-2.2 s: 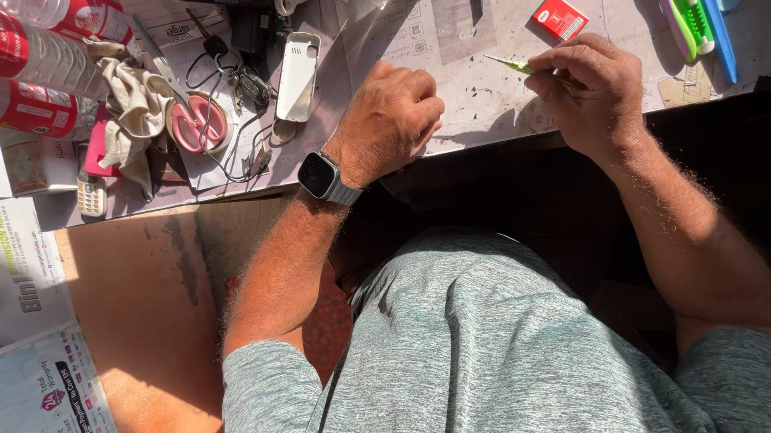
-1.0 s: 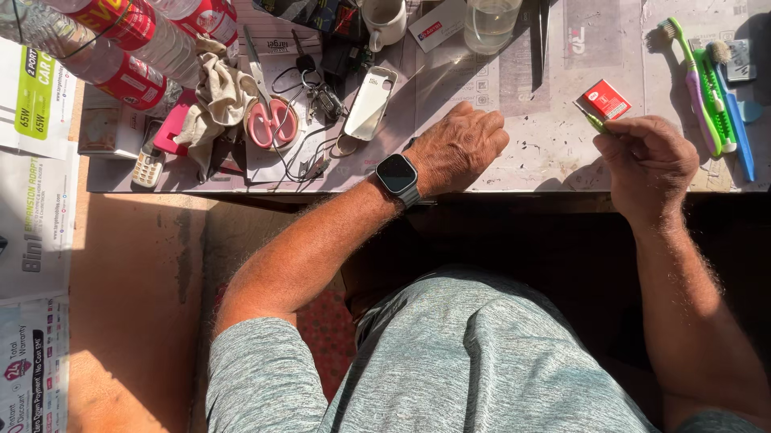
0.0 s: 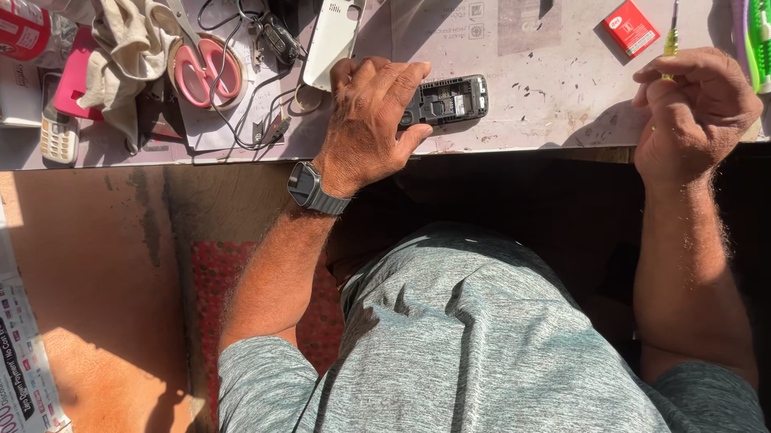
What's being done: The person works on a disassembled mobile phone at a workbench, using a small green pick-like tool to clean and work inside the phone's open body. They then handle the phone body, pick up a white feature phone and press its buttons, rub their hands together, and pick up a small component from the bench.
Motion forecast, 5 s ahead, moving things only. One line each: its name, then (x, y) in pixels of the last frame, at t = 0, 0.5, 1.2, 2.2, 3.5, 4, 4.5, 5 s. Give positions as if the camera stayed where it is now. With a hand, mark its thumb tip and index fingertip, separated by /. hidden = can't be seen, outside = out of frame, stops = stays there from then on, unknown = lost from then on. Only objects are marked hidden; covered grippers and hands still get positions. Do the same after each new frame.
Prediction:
small green screwdriver: (669, 58) (696, 87) (682, 77) (500, 106) (457, 116) (464, 115) (482, 115) (524, 116)
left hand: (431, 137)/(426, 68) (439, 140)/(432, 74) (442, 144)/(431, 76) (448, 145)/(435, 92) (446, 142)/(433, 92) (445, 145)/(432, 93) (443, 145)/(430, 94) (440, 137)/(438, 104)
right hand: (667, 82)/(659, 73) (670, 84)/(694, 61) (681, 97)/(682, 76) (491, 113)/(524, 77) (459, 131)/(457, 107) (460, 129)/(460, 106) (486, 116)/(493, 104) (532, 115)/(553, 93)

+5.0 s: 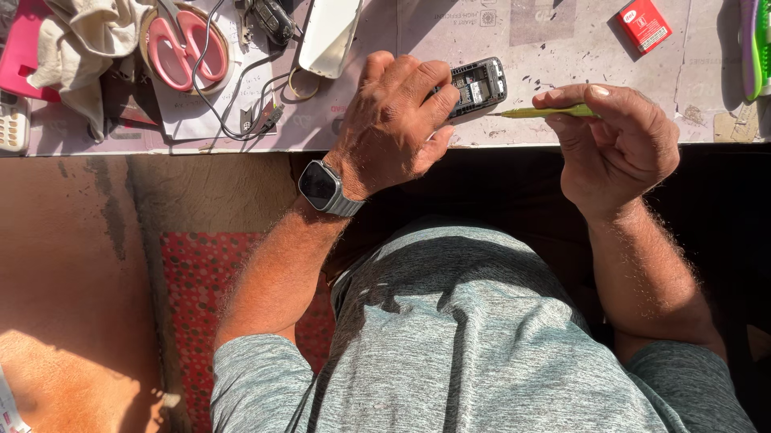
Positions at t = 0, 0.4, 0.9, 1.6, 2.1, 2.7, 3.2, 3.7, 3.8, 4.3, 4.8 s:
small green screwdriver: (548, 112) (594, 124) (674, 131) (645, 125) (645, 119) (651, 120) (667, 104) (673, 106) (668, 105) (673, 102) (701, 5)
white feature phone with open black back: (458, 94) (464, 86) (449, 82) (440, 86) (442, 89) (438, 50) (443, 22) (440, 55) (439, 69) (434, 16) (424, 96)
left hand: (448, 131)/(449, 94) (450, 109)/(442, 116) (438, 115)/(439, 112) (426, 86)/(431, 82) (429, 132)/(423, 95) (431, 31)/(425, 33) (440, 62)/(431, 8) (430, 101)/(433, 33) (430, 106)/(437, 43) (424, 63)/outside (398, 122)/(427, 67)
right hand: (555, 111)/(584, 88) (593, 125)/(629, 104) (670, 136)/(729, 109) (645, 126)/(692, 105) (643, 119)/(687, 98) (647, 118)/(687, 98) (661, 101)/(709, 79) (665, 100)/(716, 78) (657, 103)/(708, 81) (687, 98)/(731, 88) (698, 49)/(701, 51)

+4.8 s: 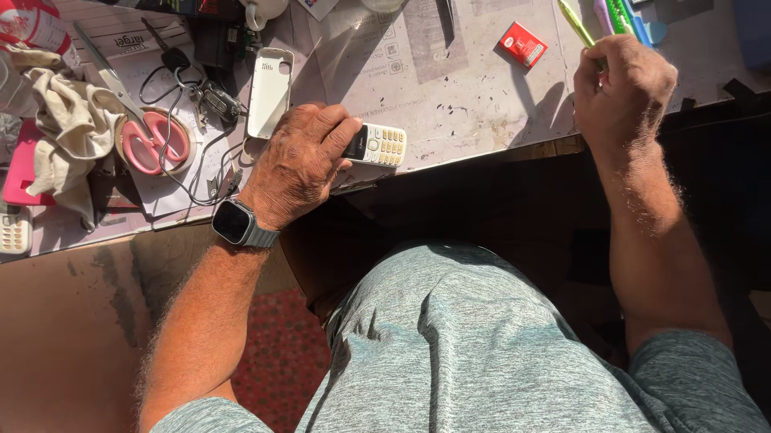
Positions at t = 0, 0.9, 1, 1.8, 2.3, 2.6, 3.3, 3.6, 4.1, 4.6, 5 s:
small green screwdriver: (578, 26) (540, 54) stops
white feature phone with open black back: (364, 143) (352, 117) (366, 127) (377, 182) (373, 214) (363, 170) (300, 217) (307, 238) (313, 249) stops
left hand: (349, 169)/(358, 119) (349, 156)/(328, 100) (358, 162)/(342, 103) (365, 162)/(352, 147) (312, 164)/(378, 121) (282, 156)/(359, 99) (207, 211)/(292, 173) (229, 240)/(302, 193) (235, 251)/(302, 200) (252, 253)/(315, 201) (244, 247)/(309, 200)
right hand: (596, 59)/(597, 60) (418, 180)/(422, 82) (434, 166)/(437, 70) (407, 203)/(394, 189) (366, 290)/(329, 151) (323, 315)/(236, 196) (346, 236)/(329, 211) (343, 243)/(338, 241) (344, 239)/(338, 250) (347, 245)/(350, 257) (355, 256)/(344, 257)

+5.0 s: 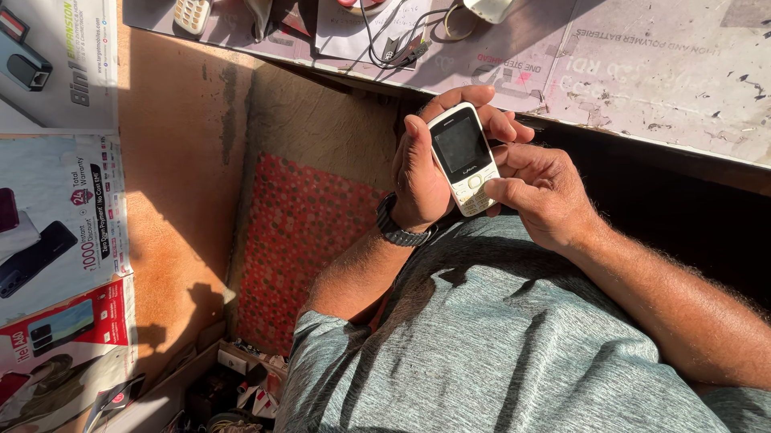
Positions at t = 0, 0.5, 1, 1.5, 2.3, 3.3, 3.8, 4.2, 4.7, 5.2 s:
white feature phone with open black back: (465, 159) (474, 158) (494, 141) (519, 117) (612, 88) (605, 85) (607, 60) (622, 56) stops
left hand: (404, 121)/(490, 101) (421, 123)/(500, 84) (471, 128)/(485, 85) (505, 123)/(496, 67) (577, 75)/(612, 25) (564, 73)/(600, 24) (555, 44)/(573, 2) (565, 89)/(566, 76) (549, 109)/(548, 107) (549, 125)/(545, 124)
right hand: (496, 188)/(480, 183) (497, 179)/(487, 179) (514, 168)/(496, 153) (526, 146)/(535, 125) (589, 126)/(618, 43) (580, 119)/(612, 40) (576, 96)/(612, 25) (570, 102)/(592, 62) (563, 122)/(563, 106) (556, 134)/(561, 128)

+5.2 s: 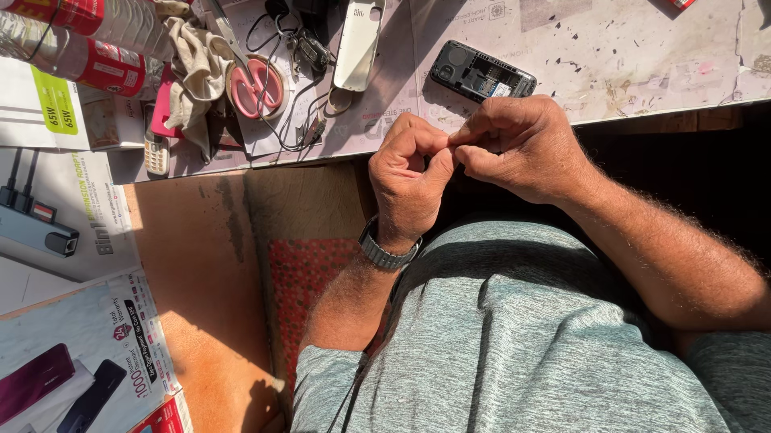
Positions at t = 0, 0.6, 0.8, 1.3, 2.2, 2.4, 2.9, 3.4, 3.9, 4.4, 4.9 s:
left hand: (453, 149)/(447, 151) (457, 151)/(447, 152) (451, 151)/(446, 153) (454, 152)/(448, 153) (455, 149)/(447, 154) (455, 149)/(449, 153) (455, 143)/(450, 147) (467, 153)/(461, 159) (466, 156)/(460, 162) (467, 155)/(461, 163) (473, 154)/(465, 162)
right hand: (463, 154)/(465, 148) (461, 156)/(457, 146) (461, 159)/(457, 151) (465, 153)/(460, 150) (466, 149)/(458, 143) (471, 155)/(460, 142) (474, 156)/(465, 138) (480, 162)/(477, 153) (477, 165)/(471, 156) (473, 168)/(472, 155) (481, 162)/(475, 152)

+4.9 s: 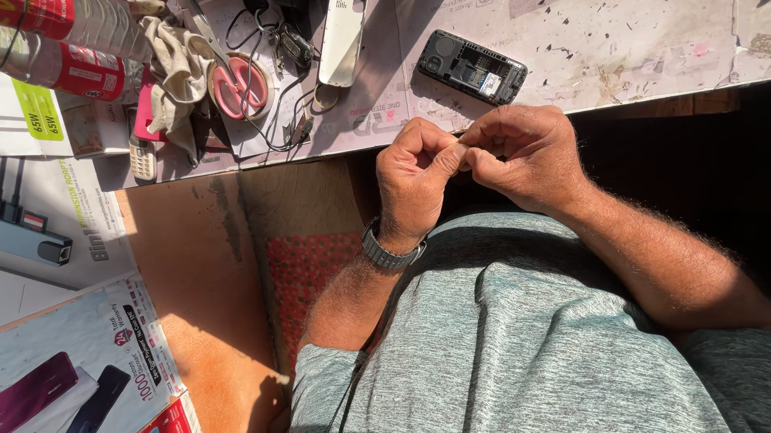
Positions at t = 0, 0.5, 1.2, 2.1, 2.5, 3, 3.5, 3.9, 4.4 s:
right hand: (473, 153)/(467, 144) (471, 150)/(467, 142) (467, 145)/(478, 140) (484, 161)/(475, 155) (468, 159)/(477, 150) (503, 141)/(480, 151) (505, 153)/(466, 153) (513, 151)/(472, 151) (484, 186)/(464, 157)

